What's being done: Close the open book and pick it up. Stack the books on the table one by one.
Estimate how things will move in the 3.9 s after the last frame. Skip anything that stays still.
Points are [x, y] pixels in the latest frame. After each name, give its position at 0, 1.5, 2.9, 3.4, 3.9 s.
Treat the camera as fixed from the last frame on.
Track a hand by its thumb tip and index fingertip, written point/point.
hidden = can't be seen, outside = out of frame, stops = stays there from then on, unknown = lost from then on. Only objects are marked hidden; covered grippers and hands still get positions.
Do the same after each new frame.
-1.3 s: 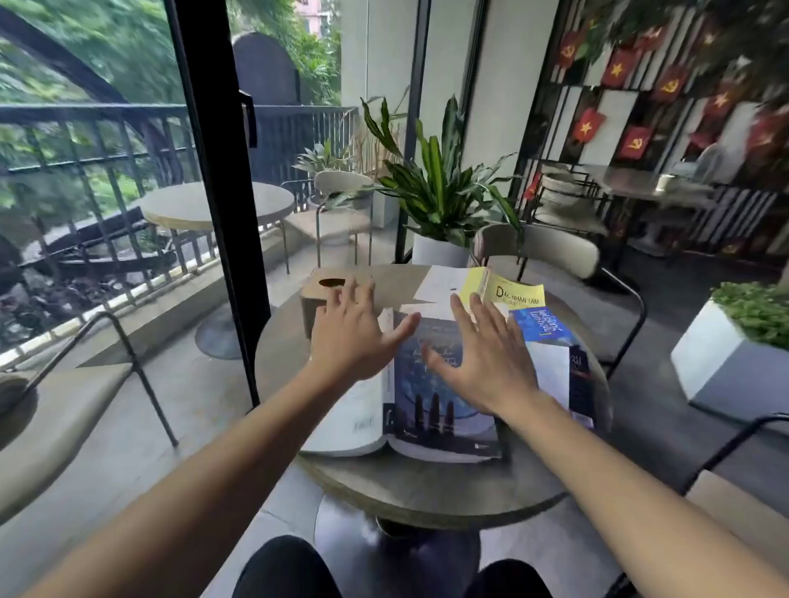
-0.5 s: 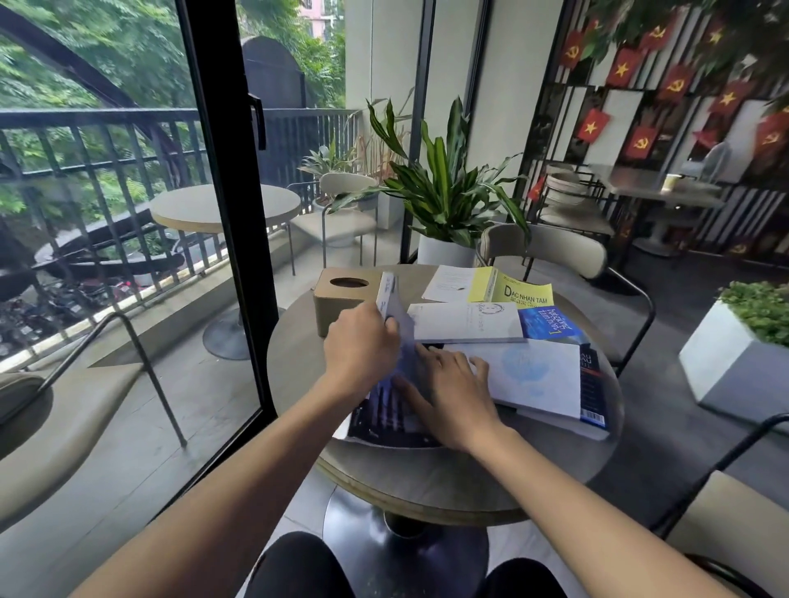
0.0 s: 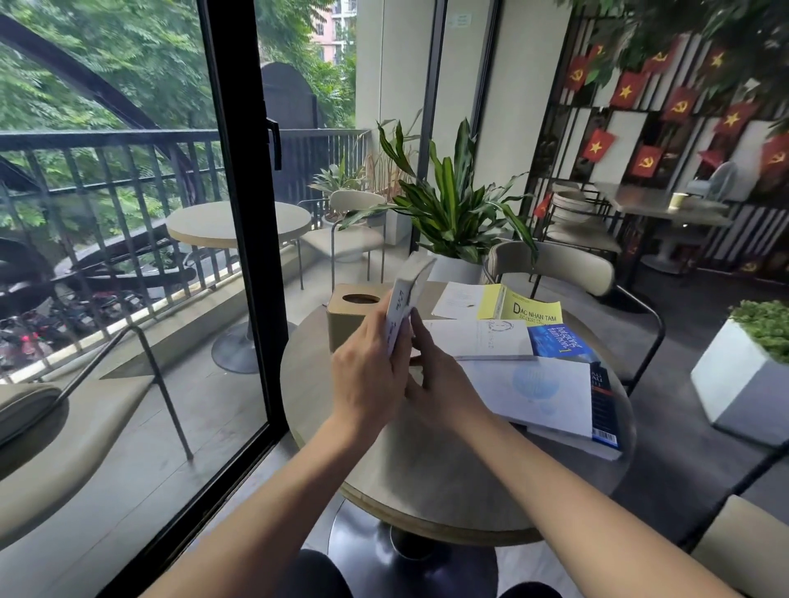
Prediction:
book with dark purple illustrated cover: [404, 314] [401, 324] [431, 341] [429, 323] [428, 321]
white book with sketch on cover: [475, 338] [466, 327] [425, 319] stops
left hand: [400, 319]/[387, 320] [402, 364]/[387, 322] [436, 367]/[417, 318] [427, 369]/[411, 313] [425, 367]/[409, 317]
right hand: [390, 362]/[412, 301] [480, 333]/[525, 329] [417, 299]/[417, 264] [480, 312]/[511, 287] [522, 368]/[589, 360]

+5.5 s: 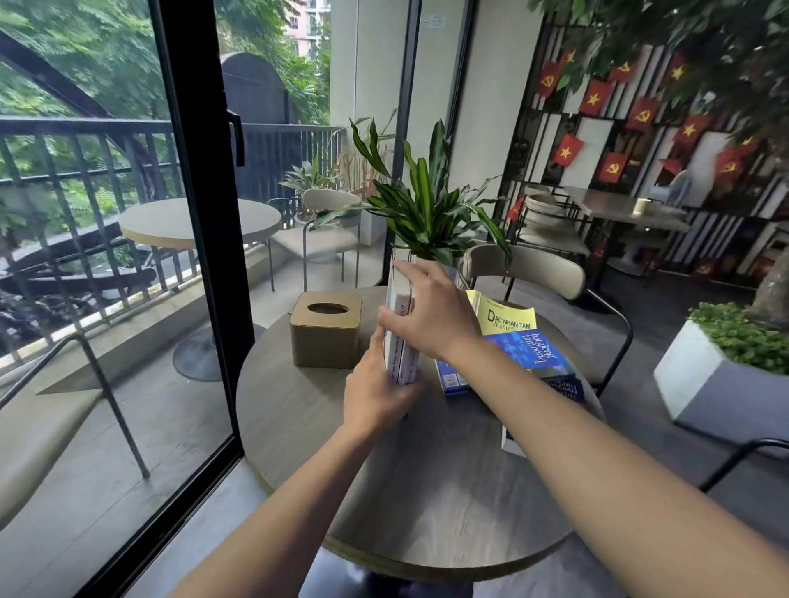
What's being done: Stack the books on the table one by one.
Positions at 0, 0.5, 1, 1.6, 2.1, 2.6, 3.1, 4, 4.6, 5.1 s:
book with dark purple illustrated cover: [408, 354] [412, 328] [412, 326] [414, 328] [439, 328] [428, 336] [426, 317] stops
white book with sketch on cover: [401, 345] [402, 325] [403, 324] [405, 325] [429, 324] [418, 329] [417, 315] stops
white book with blue circle: [393, 323] [393, 321] [395, 319] [396, 321] [417, 317] [408, 310] [405, 308] stops
blue paperback book: [508, 360] [508, 360] [493, 360] [487, 335] [462, 321] [447, 331] [440, 315] [433, 303] stops
pale yellow Dac Nhan Tam book: [489, 313] [489, 313] [489, 313] [489, 313] [489, 313] [489, 313] [489, 313] [474, 311] [467, 306] [467, 299]
left hand: [420, 371]/[393, 332] [418, 365]/[386, 315] [419, 368]/[386, 318] [423, 367]/[388, 322] [465, 368]/[399, 314] [451, 364]/[394, 312] [437, 359]/[392, 313] [435, 351]/[390, 307] stops
right hand: [379, 307]/[394, 257] [441, 290]/[460, 256] [500, 351]/[538, 338] [514, 316]/[530, 294] [448, 267]/[455, 253] [406, 306]/[428, 254] [456, 288]/[459, 273] [477, 324]/[464, 303] [459, 316]/[471, 330] [477, 318]/[484, 312]

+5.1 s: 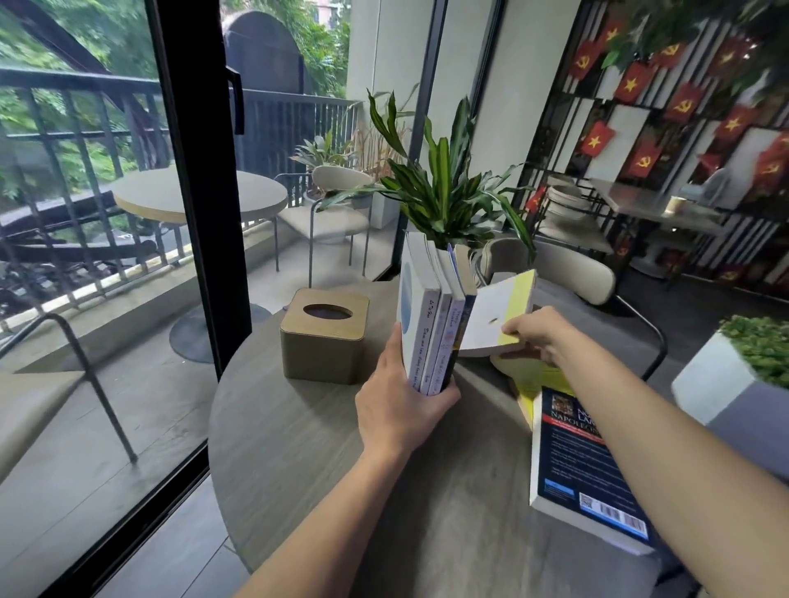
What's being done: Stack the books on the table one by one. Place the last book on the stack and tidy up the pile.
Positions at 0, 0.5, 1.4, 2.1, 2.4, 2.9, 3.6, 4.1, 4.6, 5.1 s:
book with dark purple illustrated cover: [446, 327] [443, 330] [441, 329] [445, 323] [446, 323] [437, 338] [440, 348] [439, 347] [446, 348] [449, 344]
white book with sketch on cover: [435, 324] [432, 327] [431, 323] [434, 319] [435, 319] [427, 331] [429, 340] [426, 342] [434, 344] [437, 340]
white book with blue circle: [418, 317] [416, 319] [418, 313] [421, 310] [421, 310] [415, 320] [417, 329] [414, 331] [421, 338] [424, 334]
blue paperback book: [461, 323] [457, 331] [454, 332] [459, 327] [459, 328] [450, 348] [452, 359] [452, 355] [462, 353] [464, 347]
pale yellow Dac Nhan Tam book: [503, 321] [503, 332] [482, 339] [487, 333] [487, 337] [510, 387] [509, 402] [502, 400] [497, 377] [497, 373]
dark navy Napoleon Hill book: [589, 466] [589, 466] [589, 466] [589, 466] [589, 466] [589, 466] [584, 467] [560, 380] [507, 367] [490, 378]
left hand: [455, 379]/[400, 317] [461, 383]/[404, 319] [495, 335]/[420, 282] [487, 340]/[426, 287] [483, 336]/[427, 291] [487, 349]/[435, 328] [479, 352]/[431, 329] [486, 361]/[419, 324] [481, 442]/[415, 339] [468, 434]/[418, 340]
right hand: [503, 333]/[512, 325] [486, 384]/[511, 365] [400, 399]/[441, 326] [401, 394]/[443, 330] [404, 413]/[442, 339] [473, 417]/[517, 351] [536, 436]/[619, 452] [570, 376]/[610, 383] [511, 347]/[518, 339] [436, 360]/[511, 275]

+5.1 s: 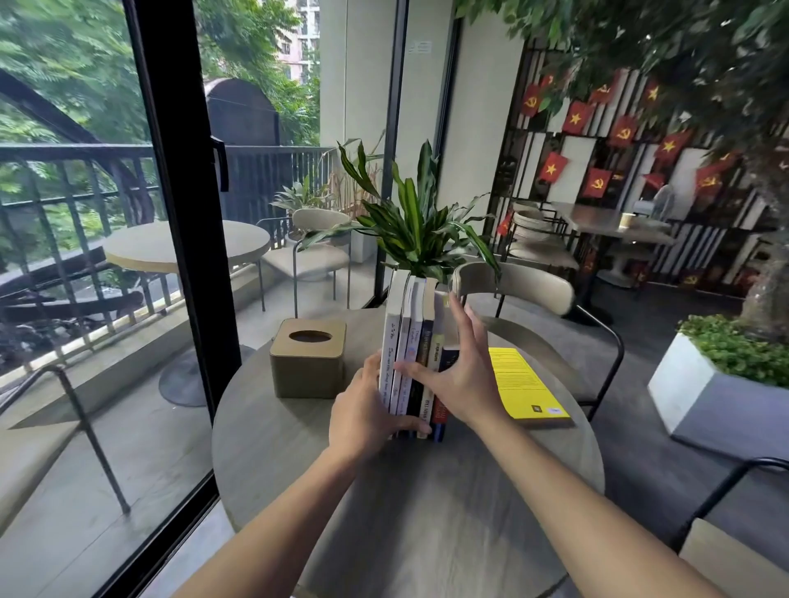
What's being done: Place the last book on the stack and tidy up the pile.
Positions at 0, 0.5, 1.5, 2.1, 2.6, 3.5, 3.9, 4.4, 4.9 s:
bright yellow book: [524, 385] [524, 385] [524, 385] [506, 383] [499, 355] [465, 354] [466, 352] stops
tan tissue box: [308, 358] [308, 358] [308, 358] [308, 358] [308, 358] [308, 358] [308, 358] [309, 355] [341, 375]
left hand: [434, 426]/[388, 352] [440, 421]/[388, 353] [452, 408]/[385, 352] [454, 409]/[387, 353] [453, 411]/[388, 355] [472, 365]/[390, 306] [460, 367]/[396, 330] [406, 401]/[385, 324] [427, 404]/[389, 335]
right hand: [398, 363]/[452, 291] [394, 359]/[436, 289] [484, 359]/[512, 341] [493, 395]/[545, 392] [516, 367]/[531, 366] [410, 426]/[436, 363] [402, 402]/[434, 354] stops

